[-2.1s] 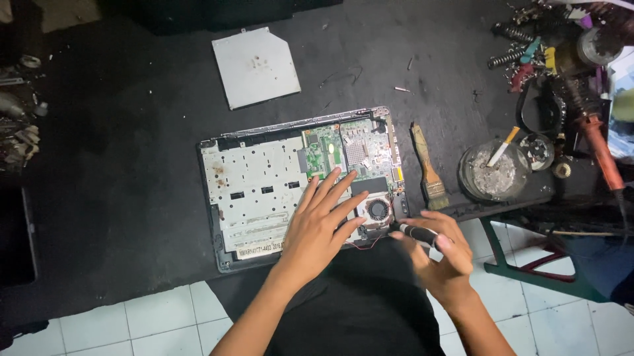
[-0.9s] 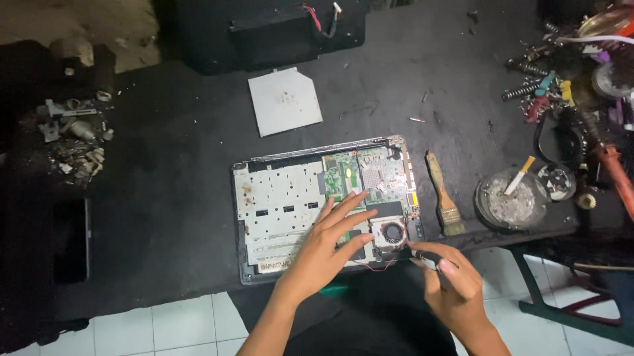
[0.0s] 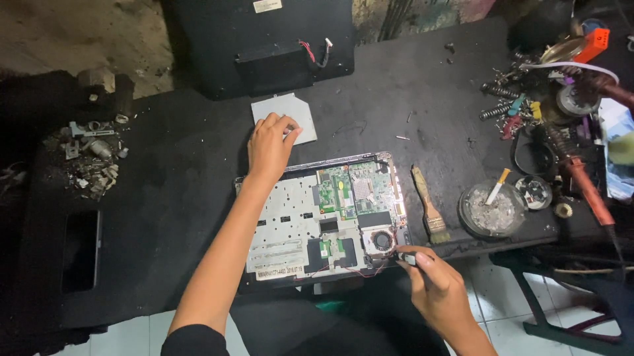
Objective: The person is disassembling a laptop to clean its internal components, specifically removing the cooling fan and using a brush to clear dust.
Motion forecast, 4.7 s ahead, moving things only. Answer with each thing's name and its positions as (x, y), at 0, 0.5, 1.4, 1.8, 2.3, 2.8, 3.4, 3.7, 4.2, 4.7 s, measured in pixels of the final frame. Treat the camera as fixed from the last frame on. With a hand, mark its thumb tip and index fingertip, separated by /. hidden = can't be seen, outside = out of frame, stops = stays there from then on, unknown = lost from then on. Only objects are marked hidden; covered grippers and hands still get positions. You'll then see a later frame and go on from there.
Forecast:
black and white screwdriver: (409, 259) (465, 300) (410, 308) (420, 296) (394, 252) (390, 257) (379, 256) (373, 255) (378, 257) (378, 261)
left hand: (299, 131)/(297, 131) (353, 248)/(361, 252) (347, 260)/(355, 266) (351, 259)/(360, 257) (355, 245)/(363, 222) stops
right hand: (409, 268)/(418, 254) (550, 302)/(410, 270) (366, 292)/(383, 274) (379, 282)/(390, 267) (384, 260)/(411, 246) (379, 265)/(404, 252) (374, 269)/(384, 251) (382, 266)/(376, 248) (370, 266)/(385, 252) (368, 264)/(383, 256)

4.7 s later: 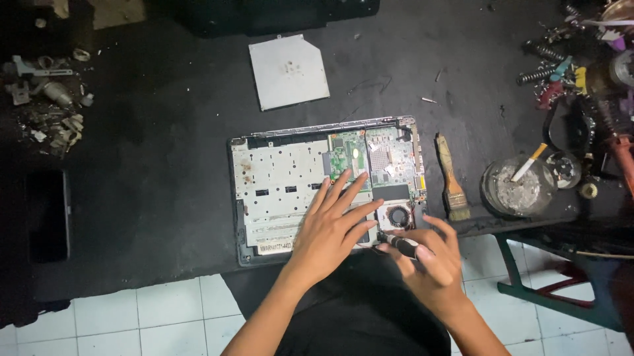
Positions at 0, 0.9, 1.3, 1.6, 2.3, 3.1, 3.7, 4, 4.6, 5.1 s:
black and white screwdriver: (404, 245) (402, 244) (400, 246) (401, 245) (403, 243) (432, 267) stops
right hand: (387, 245)/(418, 245) (395, 247)/(417, 243) (385, 249)/(413, 248) (386, 246)/(418, 245) (398, 248)/(421, 242) (422, 272)/(449, 252) (419, 269)/(449, 249) stops

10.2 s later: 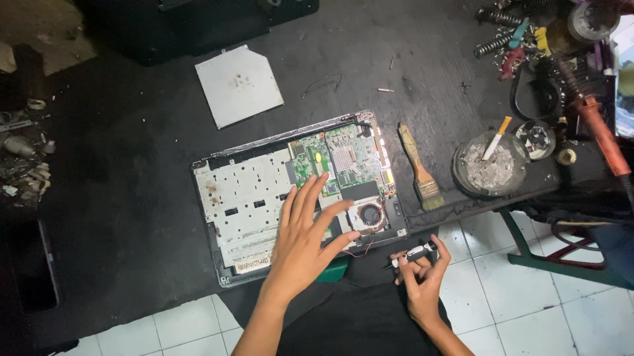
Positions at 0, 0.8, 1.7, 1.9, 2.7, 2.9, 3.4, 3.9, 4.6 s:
left hand: (355, 234)/(352, 209) (355, 234)/(350, 206) (353, 234)/(352, 198) (353, 233)/(350, 204) (364, 256)/(364, 221) (366, 263)/(365, 215) (363, 257)/(356, 221) (367, 255)/(361, 195) (368, 261)/(364, 211)

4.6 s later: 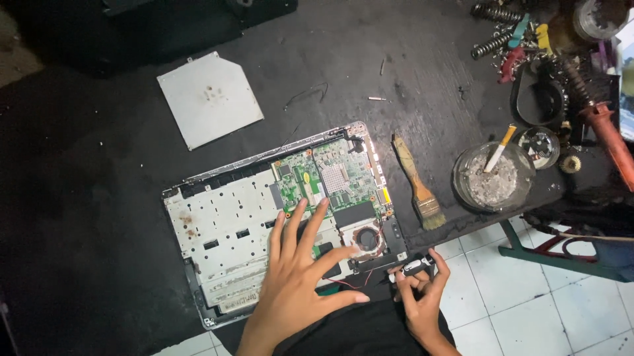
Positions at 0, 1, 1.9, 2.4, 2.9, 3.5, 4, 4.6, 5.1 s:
black and white screwdriver: (410, 269) (413, 268) (406, 175) (378, 182) stops
wooden-handled paintbrush: (417, 184) (417, 184) (417, 184) (417, 178) (407, 157) (387, 152) (372, 160) (302, 199) (292, 175)
left hand: (368, 296)/(361, 240) (367, 293)/(352, 260) (273, 276)/(270, 241) (273, 270)/(246, 225) stops
right hand: (402, 274)/(427, 249) (403, 273)/(428, 249) (398, 178)/(396, 121) (405, 195)/(431, 182) (395, 169)/(416, 155) (376, 149)/(392, 142) (353, 167)/(369, 159) (292, 215)/(298, 208) (288, 185)/(280, 184)

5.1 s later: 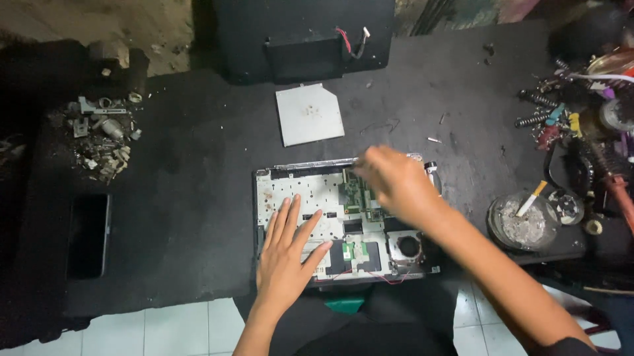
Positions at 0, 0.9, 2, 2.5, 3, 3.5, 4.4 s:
wooden-handled paintbrush: (365, 176) (357, 197) (429, 183) (448, 201) (467, 244) (477, 286) (448, 193)
right hand: (364, 179)/(361, 175) (364, 206)/(356, 208) (424, 189)/(422, 188) (436, 206)/(450, 206) (452, 242)/(453, 240) (467, 277)/(471, 287) (439, 191)/(442, 189)

